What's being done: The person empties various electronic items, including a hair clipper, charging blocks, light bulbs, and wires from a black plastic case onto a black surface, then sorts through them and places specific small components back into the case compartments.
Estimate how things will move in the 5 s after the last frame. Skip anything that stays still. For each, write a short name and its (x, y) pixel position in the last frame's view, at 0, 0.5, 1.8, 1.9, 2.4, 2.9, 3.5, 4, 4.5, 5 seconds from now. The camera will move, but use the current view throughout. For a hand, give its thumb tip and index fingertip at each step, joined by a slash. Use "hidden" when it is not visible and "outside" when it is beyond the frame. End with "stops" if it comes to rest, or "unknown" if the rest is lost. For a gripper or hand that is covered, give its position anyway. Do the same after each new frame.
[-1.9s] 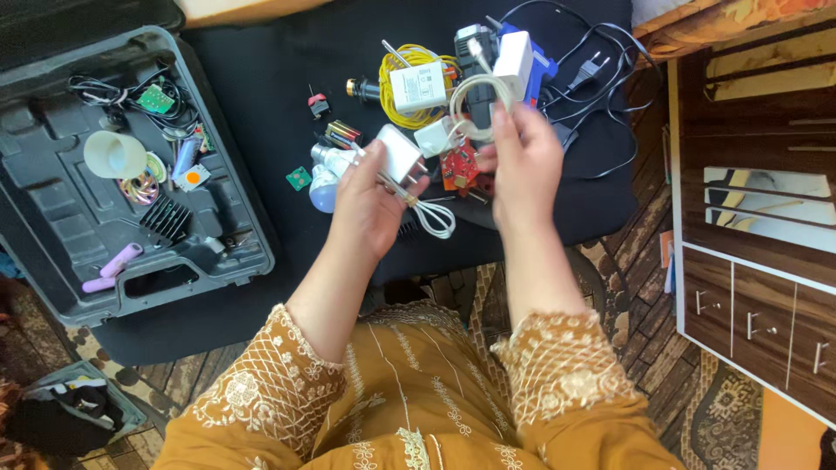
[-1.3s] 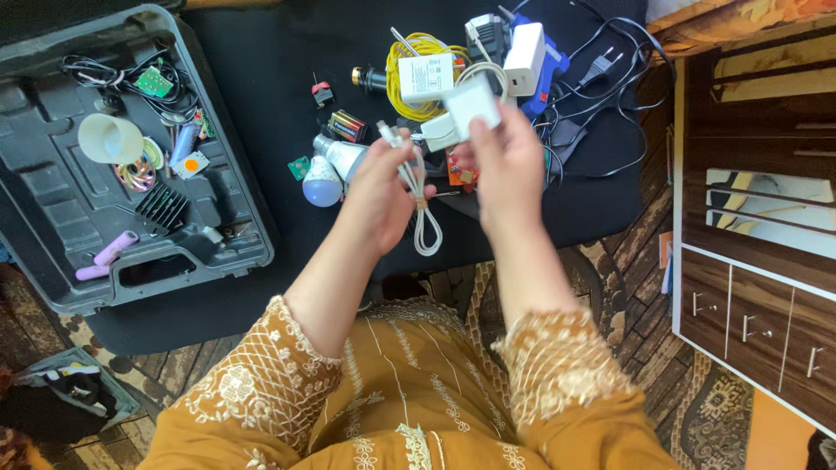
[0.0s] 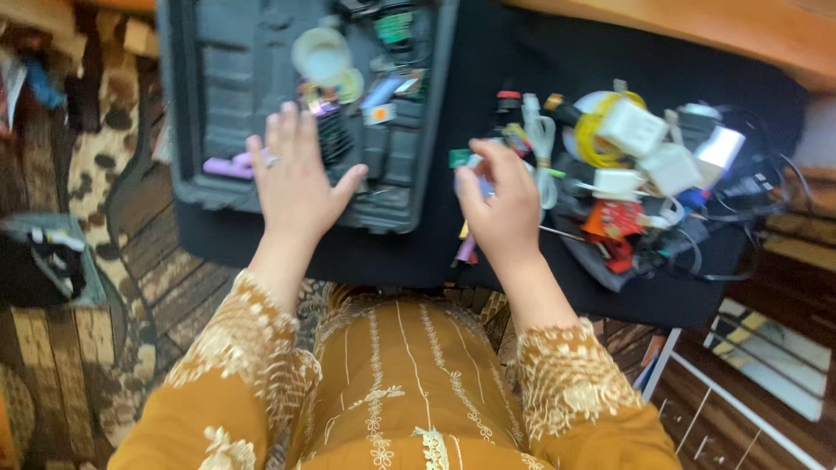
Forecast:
translucent plastic funnel cup: (321, 55) (321, 55) (319, 116) (319, 120) (306, 120) (352, 165) (569, 289) (627, 283) (690, 280) (700, 290)
iridescent metal spinner: (319, 98) (319, 98) (328, 120) hidden hidden hidden (641, 265) (672, 274) (714, 266) (724, 277)
black hair clipper comb: (333, 136) hidden hidden hidden (334, 134) (433, 160) (648, 330) (759, 332) (762, 242) (760, 235)
light blue cylindrical battery: (380, 93) hidden hidden hidden hidden hidden hidden (703, 362) (716, 271) (716, 261)
small round yellowish lid: (347, 86) (347, 86) (347, 86) hidden hidden hidden hidden hidden (669, 213) (657, 182)
left hand: (362, 170)/(304, 110) (362, 187)/(312, 110) (327, 159)/(300, 79) (330, 156)/(310, 89) (325, 149)/(313, 103) (331, 164)/(367, 135) (611, 314)/(654, 262) (685, 286)/(685, 260) (743, 274)/(734, 244) (748, 284)/(738, 264)
right hand: (464, 173)/(476, 147) (341, 76)/(330, 7) (335, 171)/(308, 75) (340, 169)/(316, 91) (341, 159)/(326, 113) (408, 182)/(418, 151) (600, 343)/(613, 307) (728, 329)/(730, 309) (731, 234)/(733, 226) (760, 246)/(724, 231)

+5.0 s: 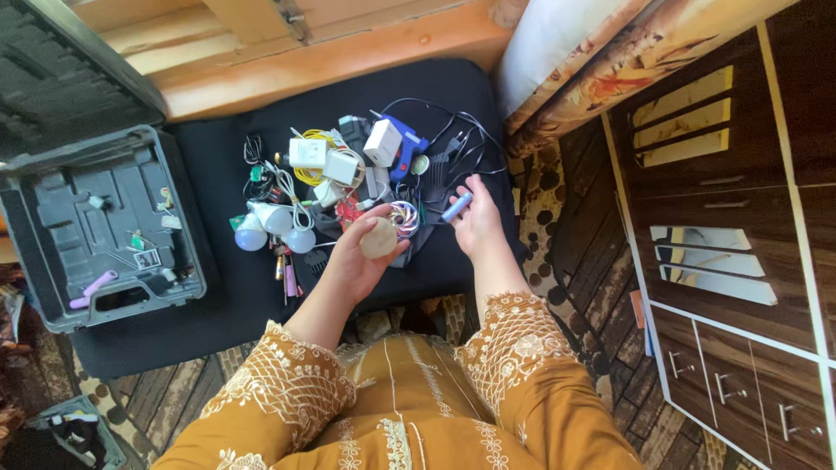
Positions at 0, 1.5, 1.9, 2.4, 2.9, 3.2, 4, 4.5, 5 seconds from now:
translucent plastic funnel cup: (378, 238) (424, 249) (449, 222) (435, 209) (436, 200) stops
iridescent metal spinner: (401, 219) (434, 204) (434, 204) hidden hidden hidden hidden hidden hidden
purple cylindrical battery: (99, 283) (99, 283) (99, 283) (99, 283) (99, 283) (99, 283) (99, 283) (72, 269) (178, 284)
small metal frame and circuit piece: (146, 257) (146, 257) (146, 257) (146, 257) (146, 257) (146, 257) (150, 250) (153, 245) (194, 267)
left hand: (372, 220)/(387, 207) (409, 240)/(425, 235) (415, 245)/(421, 234) (325, 261)/(339, 253) (171, 291)/(196, 280) (90, 310)/(120, 296) (53, 298)/(59, 290) (42, 294)/(44, 284) (115, 322)/(115, 311)
right hand: (478, 179)/(469, 179) (430, 256)/(426, 235) (462, 217)/(450, 213) (446, 216)/(453, 200) (293, 225)/(291, 217) (133, 245)/(131, 241) (100, 267)/(94, 270) (83, 257)/(89, 243) (130, 271)/(135, 267)

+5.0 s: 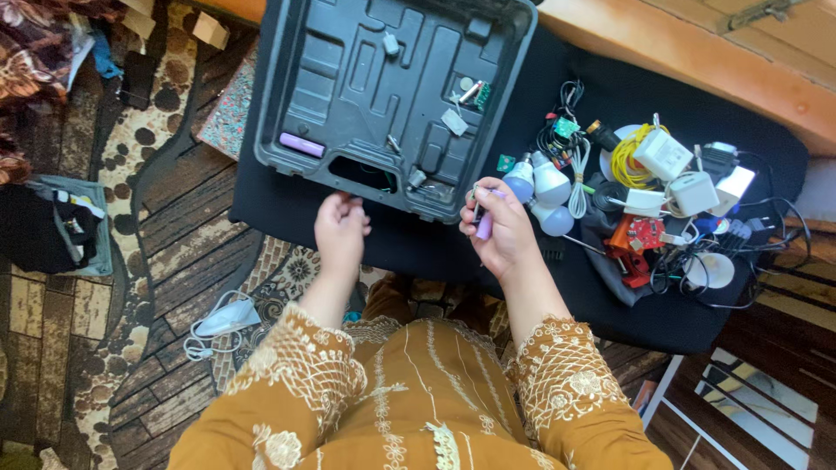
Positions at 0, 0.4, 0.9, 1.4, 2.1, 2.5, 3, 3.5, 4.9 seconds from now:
purple cylindrical battery: (486, 223) (491, 249) (491, 244) (602, 272) (757, 254) stops
small metal frame and circuit piece: (475, 201) (478, 233) (479, 226) (584, 242) hidden hidden hidden hidden hidden
green wire with clip: hidden hidden (372, 222) (593, 221) (741, 257) (773, 270) (636, 223) (555, 226) (802, 401)
left hand: (359, 207)/(356, 192) (388, 204)/(373, 168) (366, 222)/(372, 215) (586, 233)/(581, 231) (740, 265)/(744, 250) (775, 271)/(778, 257) (597, 233)/(601, 201) (493, 234)/(505, 205) (768, 407)/(760, 383)
right hand: (481, 192)/(482, 188) (482, 223)/(484, 218) (488, 217)/(487, 213) (636, 262)/(632, 247) outside/(801, 254) (771, 277)/(761, 259) (661, 228)/(638, 218) (591, 247)/(570, 206) outside

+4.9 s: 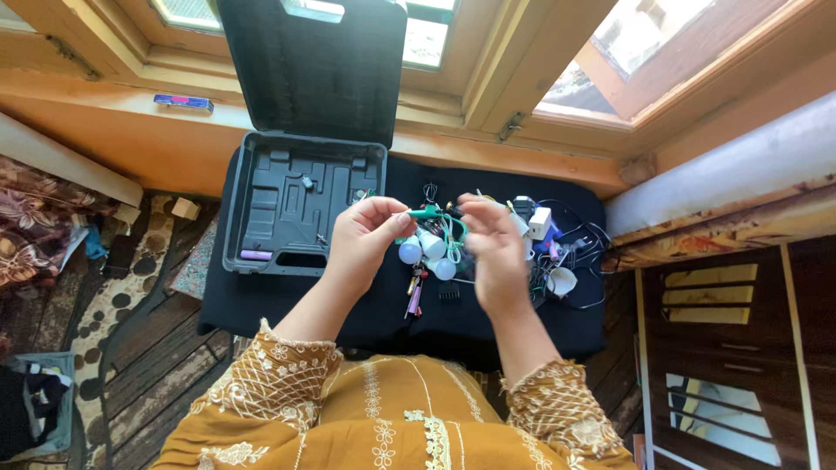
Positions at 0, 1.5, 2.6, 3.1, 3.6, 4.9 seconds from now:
green wire with clip: (423, 214) (414, 238) (422, 237) (422, 236) (425, 240) (416, 252)
left hand: (405, 216)/(408, 213) (410, 245)/(414, 233) (418, 241)/(422, 226) (409, 235)/(420, 230) (409, 242)/(418, 240) (405, 254)/(411, 255)
right hand: (465, 235)/(466, 210) (416, 252)/(422, 235) (431, 243)/(424, 238) (429, 242)/(424, 243) (437, 243)/(433, 245) (426, 254)/(418, 256)

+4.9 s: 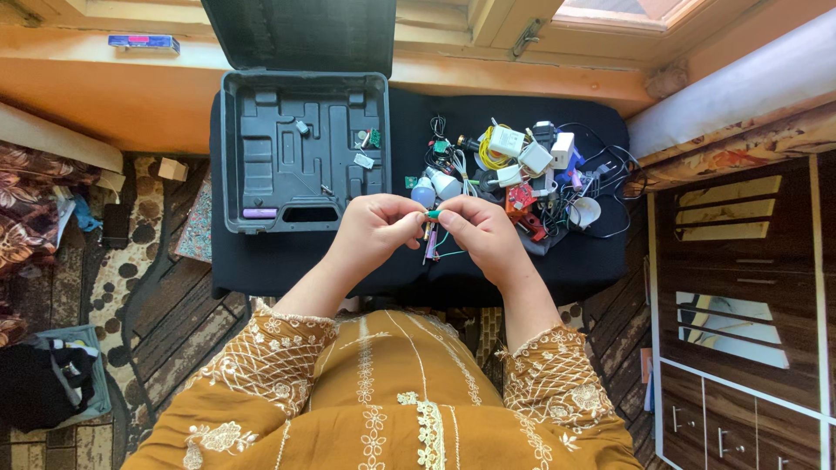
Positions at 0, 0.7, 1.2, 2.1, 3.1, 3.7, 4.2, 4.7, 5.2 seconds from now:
left hand: (421, 217)/(427, 217) (418, 219)/(424, 218) (420, 228)/(432, 233) (419, 226)/(426, 232) (417, 228)/(425, 226) (420, 230)/(422, 228) (417, 226)/(426, 229) (416, 226)/(427, 230) (419, 232)/(426, 237)
right hand: (444, 216)/(435, 218) (437, 218)/(435, 220) (450, 221)/(445, 236) (446, 210)/(448, 228) (439, 216)/(435, 226) (442, 219)/(441, 230) (441, 216)/(440, 226) (439, 217)/(435, 227) (437, 225)/(434, 233)

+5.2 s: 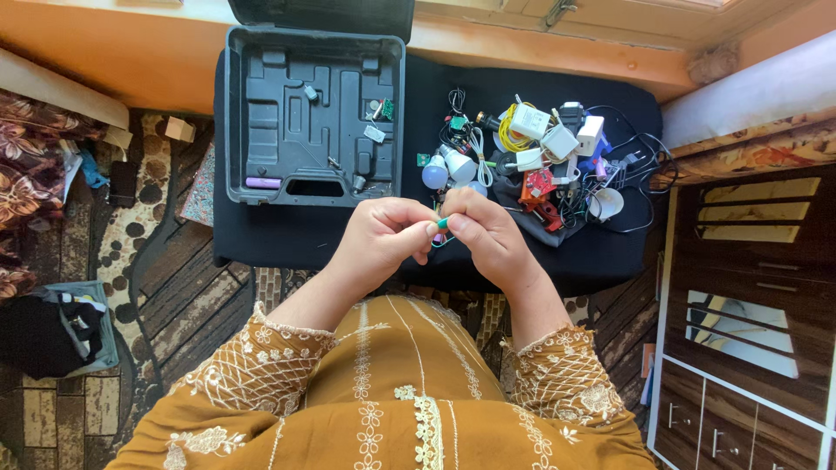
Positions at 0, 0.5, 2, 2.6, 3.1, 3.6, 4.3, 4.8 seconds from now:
green wire with clip: (443, 223) (445, 227) hidden (486, 147) stops
bunch of small electronic components: (379, 114) (379, 114) (379, 114) (355, 107) (404, 124) (453, 142) (449, 114) (449, 114)
left hand: (433, 227)/(441, 232) (436, 229)/(442, 237) (357, 210)/(362, 200) (277, 200)/(273, 186) (306, 195)/(306, 179) (338, 168)/(336, 149) (316, 151)/(315, 154) (211, 172)/(214, 177)
right hand: (454, 220)/(450, 228) (455, 221)/(450, 231) (485, 151)/(494, 145) (358, 101)/(341, 84) (356, 128)/(349, 124) (448, 132)/(454, 132) (387, 148)/(387, 143) (343, 166)/(341, 159)

